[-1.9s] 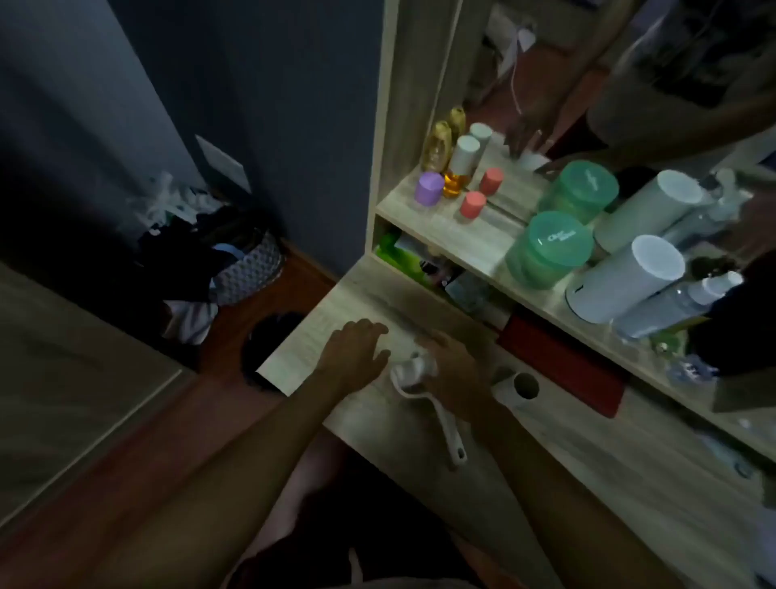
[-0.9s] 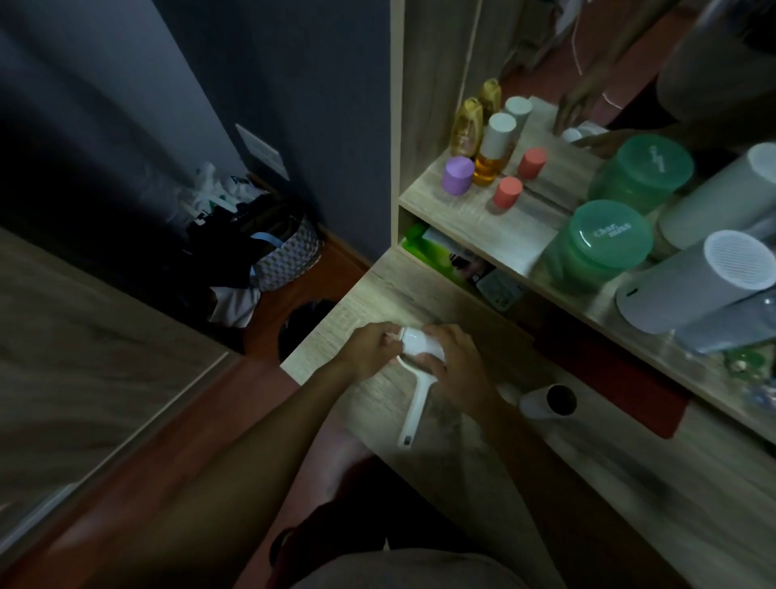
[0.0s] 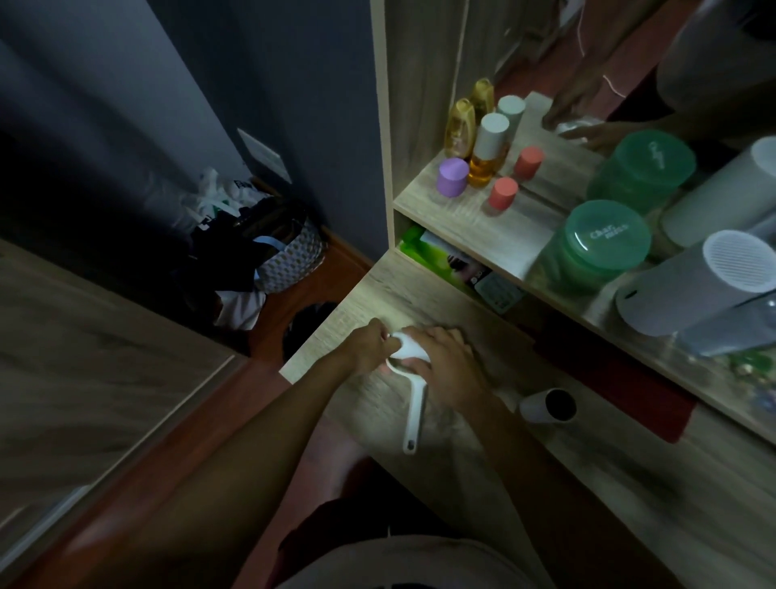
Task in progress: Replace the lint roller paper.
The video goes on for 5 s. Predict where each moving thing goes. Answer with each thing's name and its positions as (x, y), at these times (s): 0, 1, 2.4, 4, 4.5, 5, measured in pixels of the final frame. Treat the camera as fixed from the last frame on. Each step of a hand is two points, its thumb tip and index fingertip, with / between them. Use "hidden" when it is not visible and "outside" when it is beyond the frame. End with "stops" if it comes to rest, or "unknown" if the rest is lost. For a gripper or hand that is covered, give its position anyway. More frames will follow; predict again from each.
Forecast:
white lint roller handle: (417, 387) (405, 375) (392, 370) (376, 346) stops
white lint paper roll: (410, 349) (411, 333) (449, 326) (469, 346) (459, 350) (402, 338)
left hand: (398, 341)/(386, 338) (403, 328)/(393, 321) (385, 311)/(372, 318) (438, 373)/(438, 353) (422, 311)/(426, 310) (380, 303)/(382, 311)
right hand: (407, 355)/(408, 324) (407, 344)/(415, 310) (443, 303)/(449, 292) (464, 338)/(464, 340) (455, 337)/(449, 342) (438, 371)/(459, 366)

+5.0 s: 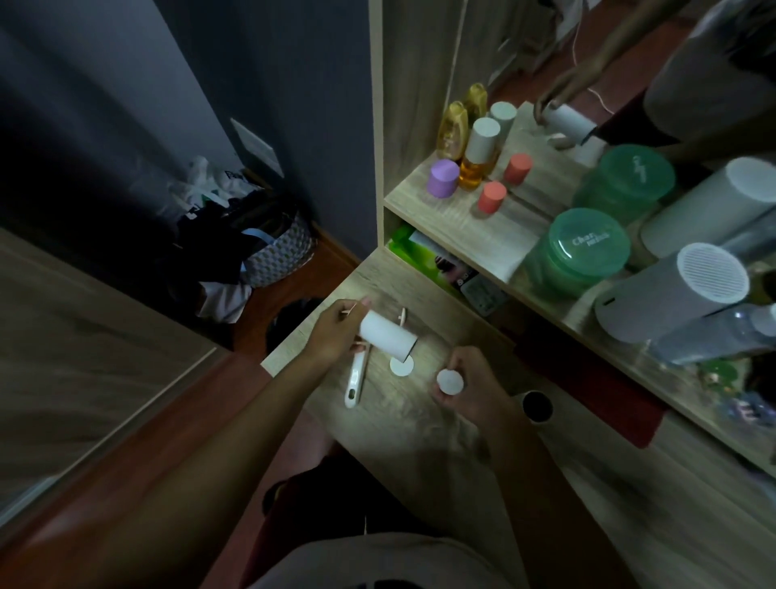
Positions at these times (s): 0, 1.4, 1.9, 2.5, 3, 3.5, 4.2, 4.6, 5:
white lint paper roll: (387, 335) (248, 299) (267, 348) (316, 359) (316, 348) (315, 339) (315, 339) hidden hidden
white lint paper roll: (533, 407) (533, 407) (533, 407) (533, 407) (533, 407) (533, 407) (533, 407) (524, 404) (515, 401)
round white end cap: (450, 381) (426, 374) stops
left hand: (366, 299)/(368, 308) (169, 256)/(193, 267) unknown
right hand: (421, 369)/(441, 364) (207, 310)/(226, 286) (227, 344)/(246, 347) (295, 357)/(308, 354) (290, 343)/(303, 343) (230, 294)/(255, 286) (259, 294)/(312, 267) (466, 392)/(515, 364) (515, 418)/(532, 382)

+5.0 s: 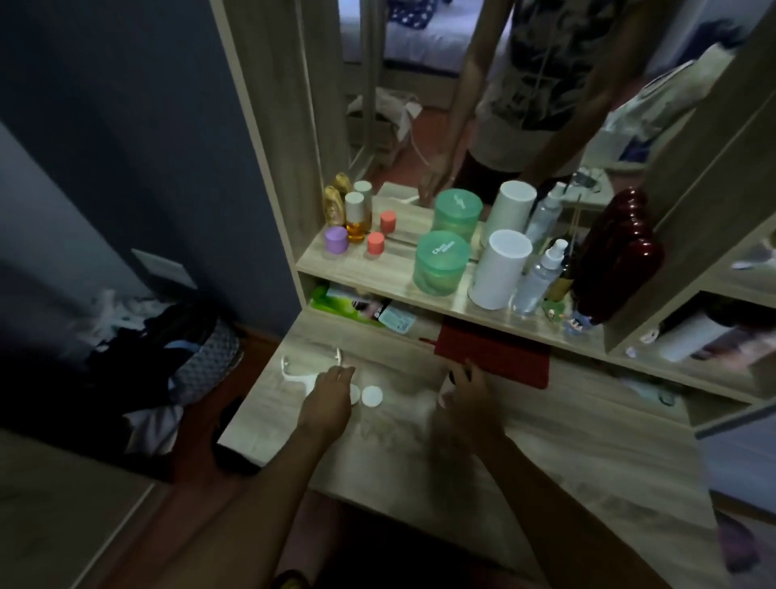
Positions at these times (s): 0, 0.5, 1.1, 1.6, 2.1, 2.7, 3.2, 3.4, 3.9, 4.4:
white lint paper roll: (447, 389) (437, 388) (392, 340) (343, 320) (305, 318) (290, 340) (287, 331) (286, 329) (296, 327) (270, 339)
round white end cap: (354, 393) (352, 389) (354, 343) (305, 320) (268, 317) (252, 346) (249, 339) (249, 339) (257, 356) (265, 375)
round white end cap: (372, 396) (372, 396) (372, 396) (372, 396) (372, 396) (368, 384) (325, 321) (323, 317) (324, 304) (278, 306)
left hand: (341, 393)/(351, 365) (349, 396)/(356, 374) (347, 337)/(358, 331) (303, 313)/(307, 298) (285, 310)/(279, 298) (266, 334)/(273, 333) (262, 327)/(270, 325) (263, 326)/(271, 325) (277, 327)/(275, 338) (250, 326)/(265, 296)
right hand: (447, 393)/(449, 362) (441, 387)/(450, 372) (404, 342)/(414, 324) (357, 320)/(365, 306) (351, 302)/(340, 304) (354, 380)/(359, 371) (323, 330)/(328, 304) (319, 324)/(326, 296) (327, 312)/(322, 291) (286, 306)/(291, 304)

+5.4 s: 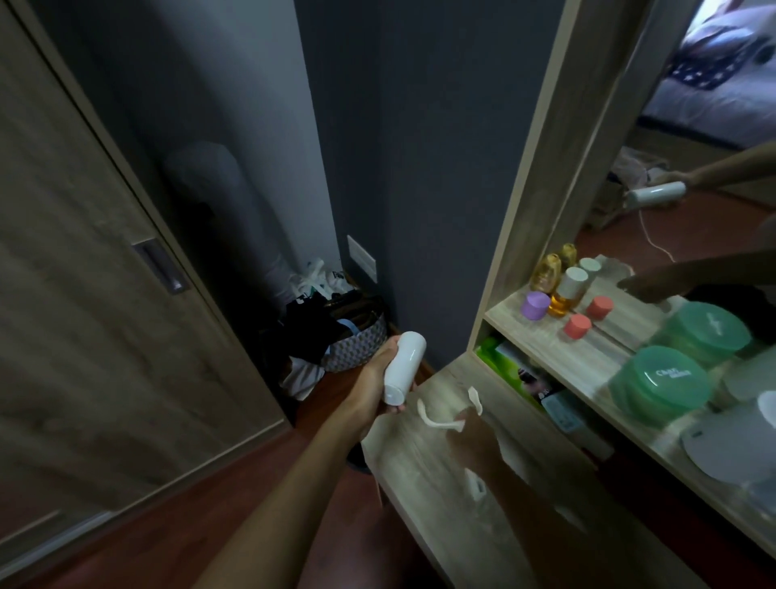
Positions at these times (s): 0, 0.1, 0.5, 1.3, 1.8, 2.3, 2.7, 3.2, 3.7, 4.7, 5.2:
white lint roller handle: (457, 426) (464, 413) (507, 407) (551, 425) (562, 434) (570, 453) (587, 453) (585, 471) (567, 469) (568, 461) (576, 460)
white lint paper roll: (404, 367) (403, 361) (441, 355) (501, 367) (514, 374) (517, 388) (537, 386) (541, 404) (536, 408) (541, 405) (546, 404)
round white end cap: (394, 396) (393, 391) (430, 384) hidden hidden hidden hidden hidden hidden hidden hidden
round white end cap: (413, 339) (413, 333) (452, 328) (524, 341) (542, 348) hidden hidden hidden hidden hidden hidden
left hand: (394, 345)/(405, 342) (393, 340)/(405, 336) (436, 332)/(449, 334) (496, 343)/(517, 334) (510, 352)/(526, 335) (517, 356)/(524, 340) (542, 356)/(552, 339) (548, 374)/(563, 358) (549, 376)/(568, 364) (554, 380)/(573, 364) (553, 379)/(572, 359)
right hand: (452, 431)/(457, 425) (458, 416)/(461, 407) (455, 418)/(506, 348) (477, 431)/(560, 350) (485, 439)/(562, 367) (561, 381)/(572, 354) (589, 375)/(568, 371) (597, 399)/(571, 370) (596, 382)/(574, 376) (592, 374)/(573, 364) (596, 372)/(579, 359)

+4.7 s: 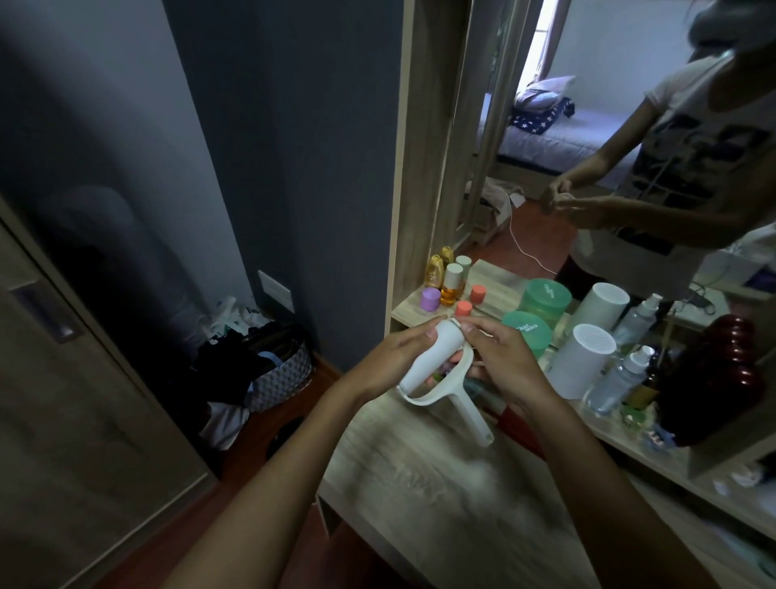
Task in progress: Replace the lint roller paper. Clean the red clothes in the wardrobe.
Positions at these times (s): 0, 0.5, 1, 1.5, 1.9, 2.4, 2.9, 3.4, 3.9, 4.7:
white lint roller handle: (452, 386) (455, 381) (447, 385) (446, 380) (441, 364) (426, 339) (402, 266) (339, 303) (221, 329) (89, 328)
white lint paper roll: (432, 356) (435, 353) (427, 355) (426, 353) (415, 341) (395, 321) (373, 238) (307, 283) (192, 311) (76, 309)
wooden sliding wardrobe door: (73, 419) (73, 419) (73, 419) (73, 419) (73, 419) (73, 419) (73, 419) (73, 419) (73, 419) outside
left hand: (435, 331)/(449, 321) (435, 331)/(448, 317) (428, 331)/(440, 314) (427, 329)/(441, 311) (409, 314)/(422, 313) (390, 297)/(404, 292) (332, 230)/(341, 211) (273, 287)/(285, 271) (71, 365)/(68, 329) outside
right hand: (462, 325)/(449, 321) (463, 322)/(451, 315) (449, 325)/(441, 319) (448, 323)/(437, 318) (434, 332)/(432, 313) (419, 371)/(426, 292) (385, 280)/(408, 232) (325, 317)/(331, 298) (224, 351)/(218, 349) (79, 343)/(93, 336)

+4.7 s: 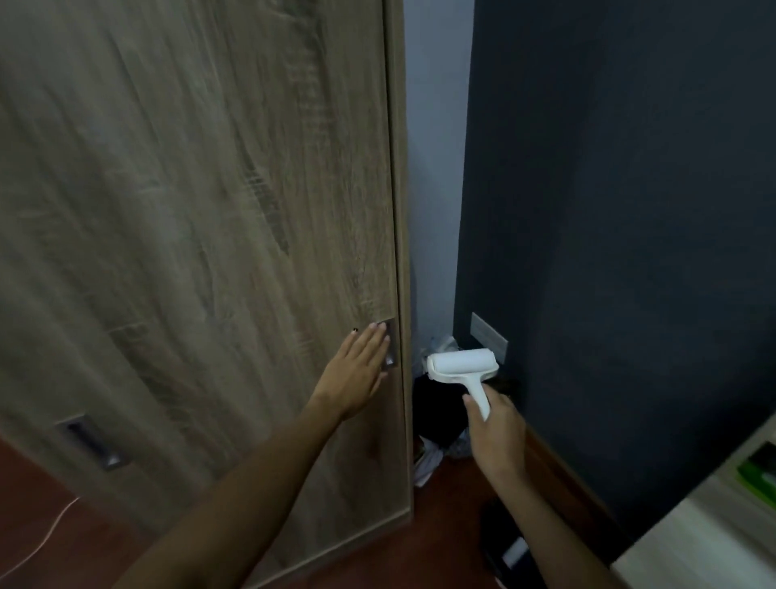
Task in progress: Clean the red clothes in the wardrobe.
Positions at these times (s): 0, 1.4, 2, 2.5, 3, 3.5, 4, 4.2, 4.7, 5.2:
white lint roller handle: (472, 384) (413, 377) (329, 396) (267, 398) (215, 404) (204, 415) (208, 392) (221, 357) (268, 300) (258, 224)
white lint paper roll: (462, 362) (404, 362) (317, 381) (253, 384) (198, 390) (187, 401) (191, 378) (202, 338) (250, 275) (238, 206)
wooden sliding wardrobe door: (224, 267) (210, 305) (72, 344) outside outside outside outside stops
red shirt on a hanger: hidden hidden (116, 297) (116, 297) (116, 297) (116, 297) (116, 297) (116, 297) (116, 297) (178, 264)
left hand: (385, 367)/(386, 330) (342, 376)/(355, 351) (245, 411)/(261, 383) (168, 422)/(185, 384) (95, 383)/(106, 347) (28, 421)/(36, 370) (60, 394)/(54, 349) (86, 337)/(80, 300) (163, 246)/(154, 225) (165, 246)/(167, 229)
right hand: (468, 398)/(470, 391) (411, 388)/(412, 386) (328, 408)/(332, 404) (268, 412)/(272, 395) (215, 418)/(220, 397) (204, 430)/(209, 406) (208, 409)/(215, 387) (221, 376)/(229, 354) (267, 321)/(263, 305) (260, 241)/(259, 226)

